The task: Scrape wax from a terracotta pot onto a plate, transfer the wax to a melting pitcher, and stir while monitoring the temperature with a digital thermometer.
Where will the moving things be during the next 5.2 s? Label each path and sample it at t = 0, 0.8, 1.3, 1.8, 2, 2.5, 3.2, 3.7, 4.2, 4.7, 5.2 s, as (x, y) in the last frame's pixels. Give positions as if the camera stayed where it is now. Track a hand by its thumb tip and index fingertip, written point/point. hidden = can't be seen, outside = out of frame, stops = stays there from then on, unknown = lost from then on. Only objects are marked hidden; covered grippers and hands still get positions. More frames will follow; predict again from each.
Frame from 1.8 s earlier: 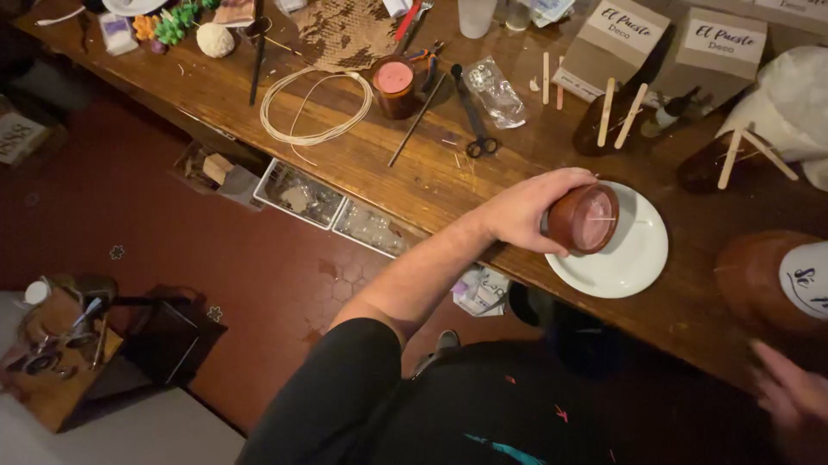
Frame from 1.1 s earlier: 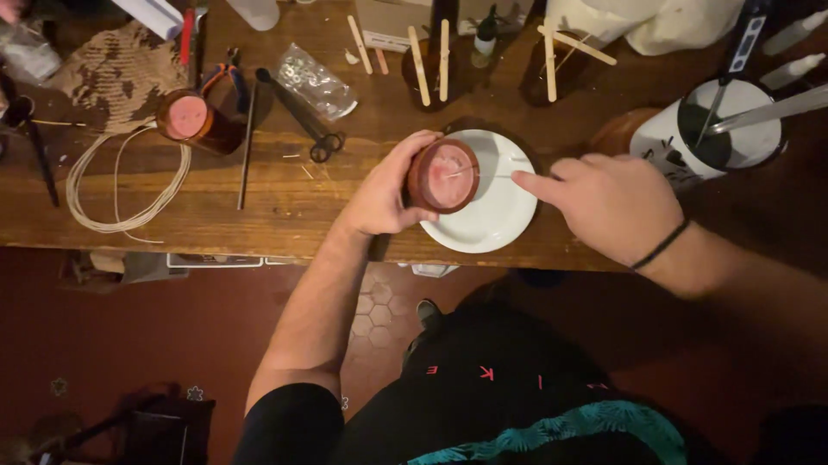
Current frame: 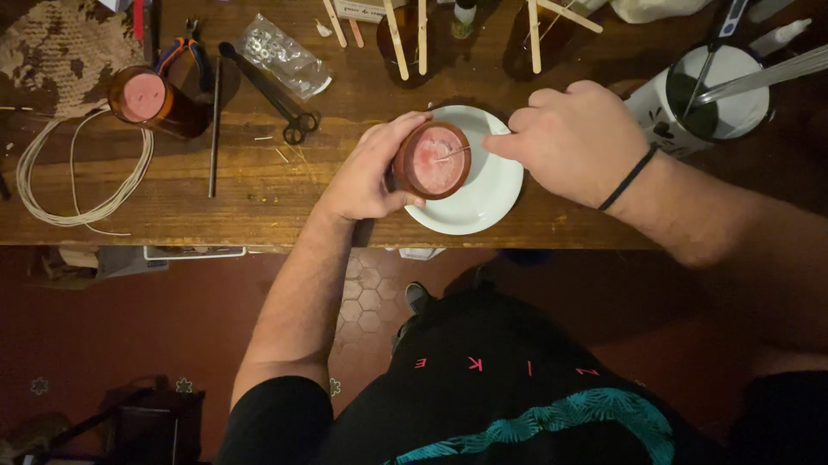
terracotta pot with pink wax: (432, 160) (432, 160) (432, 162) (435, 158) (435, 158) (441, 157) (451, 140) (449, 148) (456, 147) (445, 145) (440, 146)
metal knife: (479, 145) (463, 152) (466, 162) (475, 176) (473, 181) (482, 187) (510, 167) (492, 178) (502, 146) (479, 148) (468, 146)
left hand: (426, 205)/(422, 118) (425, 207)/(420, 120) (427, 214)/(421, 122) (429, 207)/(423, 118) (430, 205)/(424, 119) (434, 205)/(429, 117) (431, 177)/(464, 98) (432, 203)/(458, 104) (445, 208)/(470, 103) (415, 189)/(466, 109) (412, 195)/(460, 112)
right hand: (532, 148)/(506, 153) (514, 147)/(492, 153) (501, 161)/(471, 169) (494, 181)/(481, 177) (490, 190)/(479, 184) (496, 197)/(482, 182) (529, 180)/(533, 188) (513, 194)/(520, 193) (523, 149)/(523, 155) (491, 150)/(504, 151) (487, 152)/(495, 160)

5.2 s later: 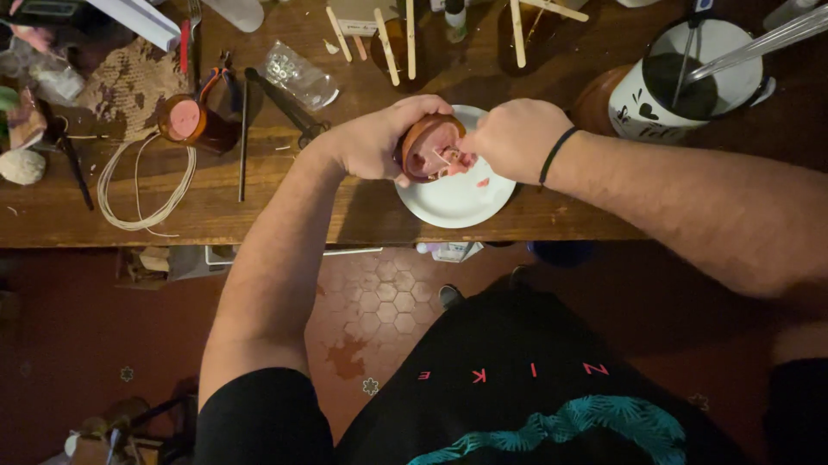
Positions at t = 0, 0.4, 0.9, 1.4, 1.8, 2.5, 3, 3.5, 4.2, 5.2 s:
terracotta pot with pink wax: (431, 147) (431, 144) (434, 144) (436, 145) (436, 142) (432, 143) (424, 142) (414, 138) (394, 131) (418, 155)
metal knife: (461, 146) (469, 164) (457, 120) (466, 118) (468, 128) (475, 143) (491, 148) (491, 143) (455, 166) (427, 136)
left hand: (407, 194)/(447, 114) (409, 191)/(445, 108) (405, 186)/(457, 110) (411, 184)/(465, 111) (408, 185)/(461, 108) (401, 181)/(447, 105) (390, 168)/(445, 107) (388, 174)/(434, 104) (366, 179)/(402, 91) (390, 195)/(442, 129)
right hand: (478, 150)/(488, 158) (485, 166)/(477, 165) (476, 118)/(493, 140) (491, 129)/(487, 127) (510, 138)/(487, 132) (500, 144)/(477, 142) (520, 157)/(495, 156) (527, 152)/(490, 151) (479, 160)/(452, 173) (444, 116)/(460, 131)

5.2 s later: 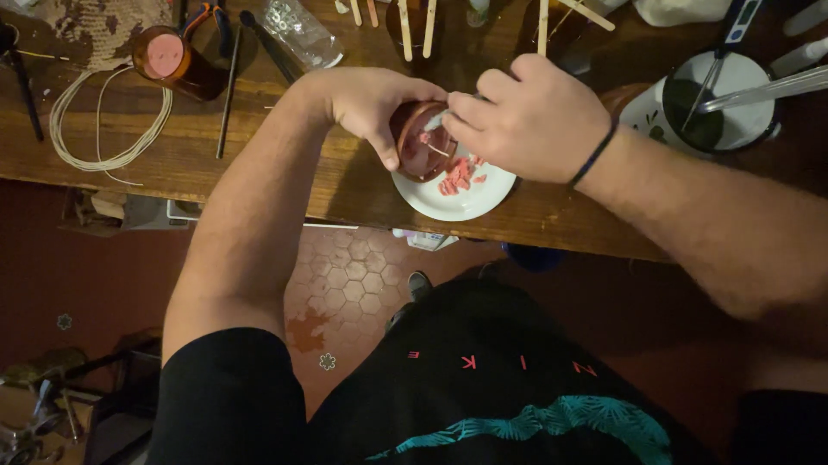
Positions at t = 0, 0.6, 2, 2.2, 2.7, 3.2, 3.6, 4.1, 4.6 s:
terracotta pot with pink wax: (422, 139) (438, 149) (443, 117) (443, 123) stops
metal knife: (439, 121) (449, 125) (476, 115) (472, 112) (462, 123) (466, 119) (464, 101) (470, 117) (474, 104)
left hand: (387, 176)/(450, 116) (400, 183)/(466, 118) (418, 149)/(468, 86) (409, 166)/(469, 94) (408, 167)/(471, 95) (401, 157)/(460, 91) (405, 158)/(463, 90) (405, 160)/(462, 86) (410, 162)/(466, 92)
right hand: (461, 103)/(473, 123) (477, 118)/(464, 122) (515, 132)/(490, 119) (507, 120)/(490, 118) (485, 130)/(469, 132) (500, 124)/(484, 124) (505, 113)/(492, 112) (509, 127)/(479, 121) (511, 133)/(493, 118)

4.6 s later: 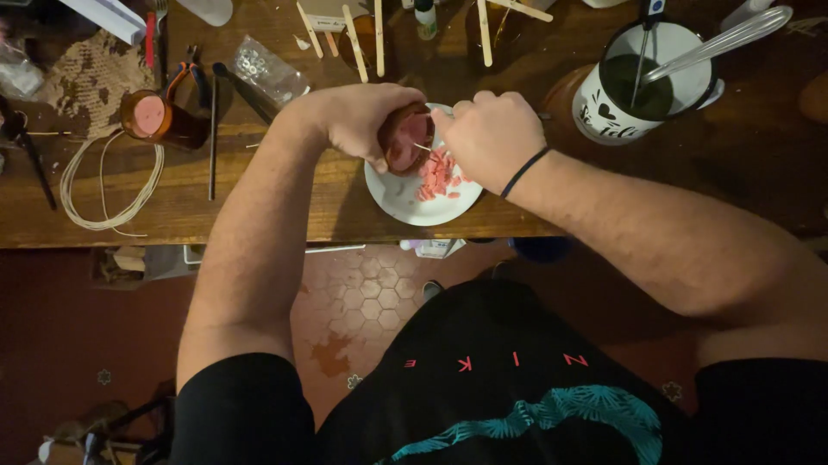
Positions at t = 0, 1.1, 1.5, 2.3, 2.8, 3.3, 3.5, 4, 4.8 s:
terracotta pot with pink wax: (405, 138) (404, 140) (400, 145) (394, 156) (401, 148) (393, 140) (395, 142) (403, 149) (405, 164)
metal knife: (431, 114) (445, 150) (436, 164) (430, 169) (431, 166) (425, 162) (429, 168) (434, 171) (462, 155)
left hand: (379, 178)/(422, 104) (381, 183)/(420, 101) (383, 188)/(409, 104) (406, 207)/(378, 116) (422, 183)/(372, 121) (421, 170)/(357, 121) (422, 180)/(357, 111) (417, 200)/(391, 106) (396, 208)/(406, 126)
right hand: (471, 135)/(452, 124) (469, 151)/(447, 150) (458, 162)/(438, 164) (448, 172)/(437, 166) (447, 168)/(436, 161) (442, 166)/(431, 157) (445, 169)/(434, 159) (454, 174)/(438, 163) (477, 166)/(461, 155)

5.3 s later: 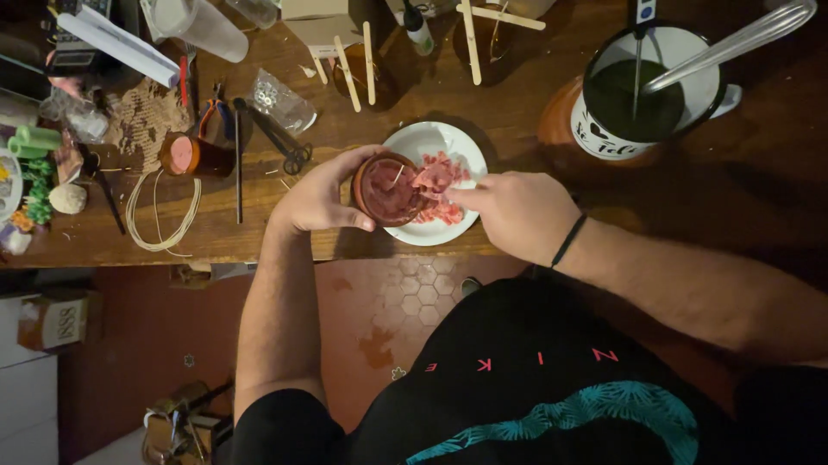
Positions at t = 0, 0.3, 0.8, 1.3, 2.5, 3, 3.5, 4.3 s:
terracotta pot with pink wax: (388, 189) (379, 191) (371, 190) (347, 194) (320, 211) (327, 212) (331, 205) (327, 196)
metal knife: (446, 195) (455, 178) (452, 170) (438, 178) (443, 173) (448, 184) (458, 170) (452, 184)
left hand: (377, 235)/(386, 150) (367, 236)/(374, 152) (362, 240)/(368, 149) (347, 249)/(330, 158) (339, 248)/(297, 184) (345, 249)/(303, 190) (350, 241)/(307, 186) (352, 232)/(302, 184)
right hand: (479, 205)/(447, 199) (492, 191)/(469, 187) (470, 188)/(464, 187) (466, 191)/(462, 195) (463, 194)/(451, 185) (466, 205)/(449, 191) (491, 178)/(467, 163) (486, 195)/(457, 181)

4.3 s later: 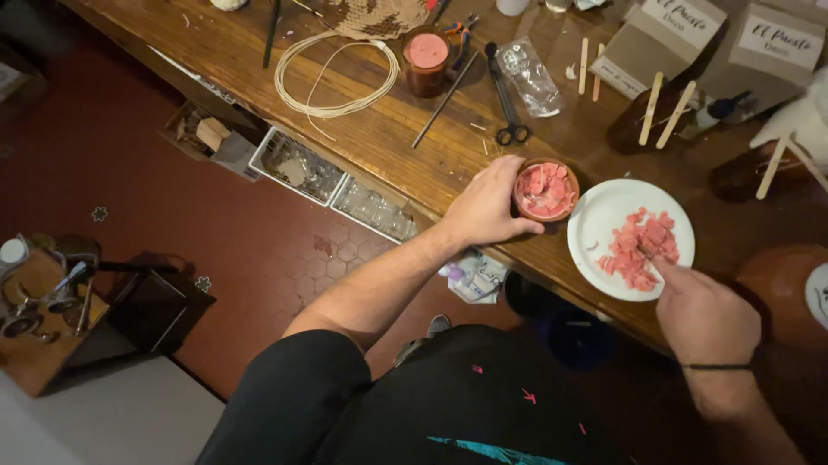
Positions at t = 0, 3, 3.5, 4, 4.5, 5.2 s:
terracotta pot with pink wax: (545, 190) (509, 155) (540, 181) (578, 213) (785, 175) (785, 175)
metal knife: (651, 254) hidden hidden hidden (715, 248) (691, 252)
left hand: (540, 235)/(526, 163) (532, 205)/(553, 169) (551, 206)/(568, 175) (570, 241)/(570, 191) (599, 228)/(589, 214) (584, 242)/(575, 228)

